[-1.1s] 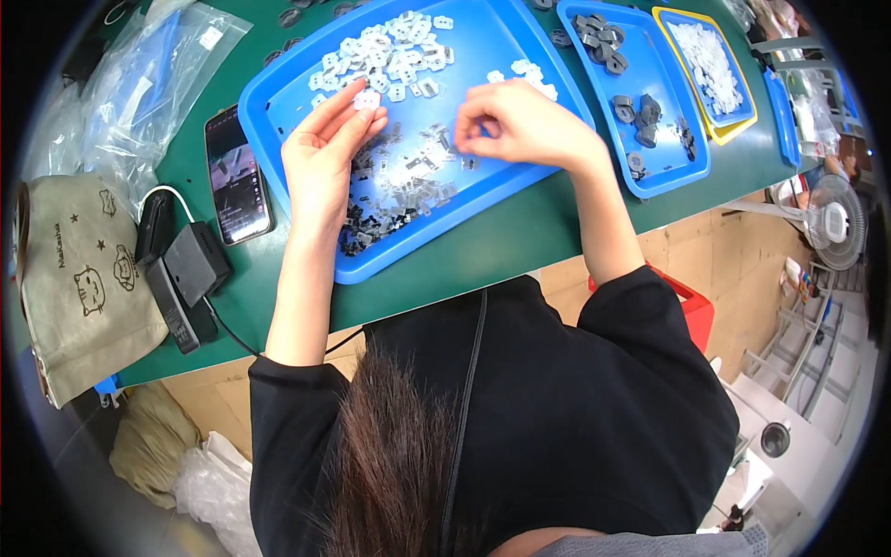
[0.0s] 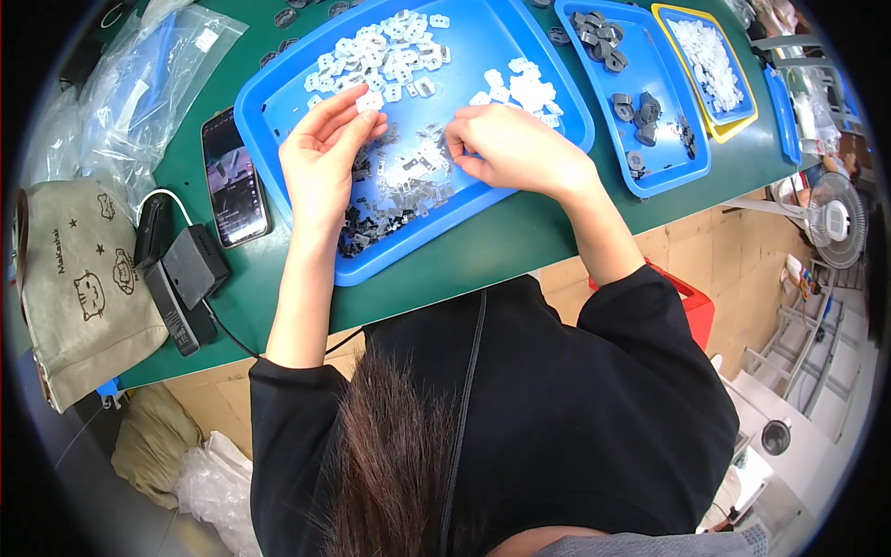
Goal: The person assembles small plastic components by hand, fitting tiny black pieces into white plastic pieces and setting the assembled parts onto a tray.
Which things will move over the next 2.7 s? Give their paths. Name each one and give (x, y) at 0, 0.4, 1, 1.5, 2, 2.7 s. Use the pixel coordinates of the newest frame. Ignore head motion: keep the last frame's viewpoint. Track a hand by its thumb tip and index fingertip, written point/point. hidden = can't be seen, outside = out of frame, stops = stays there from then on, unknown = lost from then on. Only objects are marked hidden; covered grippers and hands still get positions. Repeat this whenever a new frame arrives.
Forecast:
small white plastic housing: (369, 102) (390, 108) (395, 116) (395, 112) (386, 121) (407, 131)
tiny dark insert: hidden (411, 91) (404, 114) hidden hidden hidden
left hand: (371, 115)/(364, 91) (392, 126)/(383, 99) (402, 130)/(392, 103) (395, 125)/(391, 102) (383, 125)/(381, 114) (289, 186)/(265, 166)
right hand: (465, 154)/(465, 147) (440, 102)/(432, 90) (416, 118)/(411, 92) (404, 119)/(399, 89) (394, 130)/(386, 107) (413, 136)/(403, 113)

